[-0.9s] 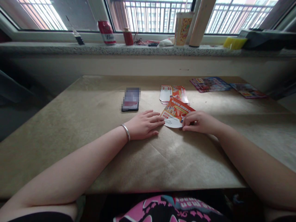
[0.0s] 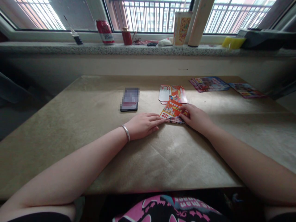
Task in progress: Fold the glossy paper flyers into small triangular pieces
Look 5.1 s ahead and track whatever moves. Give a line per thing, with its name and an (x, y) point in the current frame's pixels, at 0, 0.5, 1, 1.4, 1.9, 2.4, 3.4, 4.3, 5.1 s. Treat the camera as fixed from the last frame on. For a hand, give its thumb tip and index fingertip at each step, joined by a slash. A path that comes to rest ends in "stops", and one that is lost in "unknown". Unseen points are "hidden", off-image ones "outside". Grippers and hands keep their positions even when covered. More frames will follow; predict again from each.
right hand: (181, 114)/(179, 111) (173, 119)/(175, 120) (173, 116)/(177, 118) (174, 116)/(176, 117) (173, 115)/(176, 115) (172, 119)/(176, 121) (172, 119)/(176, 120) (171, 119)/(175, 121) (170, 118)/(174, 120)

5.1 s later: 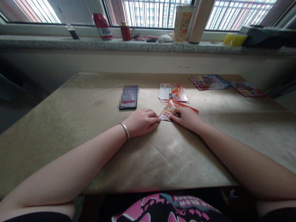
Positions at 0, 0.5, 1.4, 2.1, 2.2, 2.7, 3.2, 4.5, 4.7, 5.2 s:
left hand: (158, 125)/(160, 122) (155, 120)/(154, 122) (157, 127)/(158, 125) (161, 130)/(166, 124) (161, 130)/(167, 123) (162, 131)/(168, 123) (163, 131)/(169, 123) (160, 133)/(166, 125) (161, 133)/(166, 125) (156, 130)/(160, 129)
right hand: (170, 117)/(174, 119) (170, 117)/(174, 119) (176, 116)/(174, 114) (178, 111)/(178, 109) (177, 110)/(177, 109) (177, 111)/(177, 110) (175, 115)/(173, 116) (174, 125)/(167, 125) stops

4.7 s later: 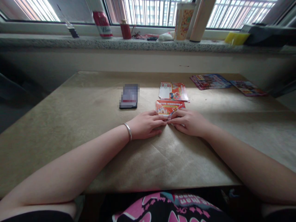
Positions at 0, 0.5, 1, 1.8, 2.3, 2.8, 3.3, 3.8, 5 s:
left hand: (161, 132)/(167, 125) (157, 129)/(161, 129) (157, 128)/(157, 128) (159, 129)/(162, 127) (158, 128)/(161, 128) (156, 127)/(158, 130) (154, 124)/(156, 130) (160, 127)/(160, 125) (166, 121)/(162, 121)
right hand: (174, 124)/(167, 124) (175, 124)/(168, 124) (172, 129)/(163, 125) (180, 121)/(173, 122) (191, 117)/(183, 119) (194, 116)/(187, 119) (196, 116)/(189, 119) (178, 122)/(173, 121) (171, 121)/(170, 122)

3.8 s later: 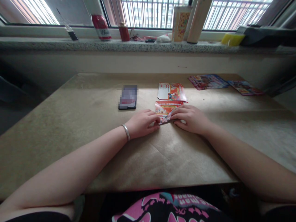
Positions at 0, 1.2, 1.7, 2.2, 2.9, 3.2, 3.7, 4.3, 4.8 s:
left hand: (159, 127)/(159, 125) (164, 121)/(160, 121) (157, 114)/(156, 116) (152, 113)/(151, 114) (149, 114)/(148, 116) (148, 113)/(148, 115) (156, 117)/(155, 117) (151, 114)/(149, 115) (147, 113)/(146, 114)
right hand: (176, 121)/(171, 121) (169, 121)/(168, 122) (178, 115)/(177, 116) (184, 112)/(183, 112) (183, 113)/(181, 111) (178, 113)/(175, 114) (168, 119)/(164, 119) (173, 116)/(170, 118) (181, 112)/(178, 114)

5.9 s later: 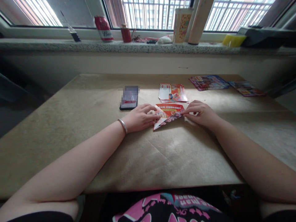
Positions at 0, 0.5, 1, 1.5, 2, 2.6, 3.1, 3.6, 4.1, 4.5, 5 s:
red and orange glossy flyer: (167, 114) (168, 117) (168, 119) (169, 117) (169, 118) (168, 117) (166, 116) (166, 118) (165, 119) (164, 119) (162, 114)
left hand: (155, 122)/(160, 119) (159, 128)/(166, 127) (161, 126)/(166, 122) (159, 129)/(164, 120) (160, 128)/(166, 123) (157, 130)/(167, 123) (154, 131)/(166, 122) (158, 127)/(166, 120) (158, 132)/(165, 119) (157, 139)/(164, 118) (159, 126)/(160, 125)
right hand: (184, 115)/(181, 116) (183, 112)/(180, 107) (177, 114)/(182, 115) (178, 113)/(179, 113) (175, 119)/(179, 114) (174, 117)/(172, 115) (175, 119)/(175, 114) (174, 117)/(172, 119) (176, 126)/(172, 122) (178, 125)/(172, 121) (177, 124)/(174, 125)

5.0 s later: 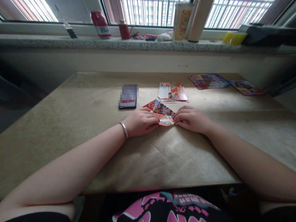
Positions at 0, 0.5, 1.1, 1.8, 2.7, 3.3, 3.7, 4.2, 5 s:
left hand: (158, 126)/(159, 125) (158, 120)/(160, 115) (154, 114)/(152, 115) (153, 113)/(151, 114) (157, 118)/(159, 116) (160, 124)/(166, 119) (159, 123)/(161, 118) (159, 120)/(165, 117) (159, 121)/(164, 116)
right hand: (177, 124)/(174, 124) (176, 124)/(172, 125) (175, 120)/(173, 121) (172, 120)/(166, 118) (173, 119)/(167, 118) (177, 115)/(172, 116) stops

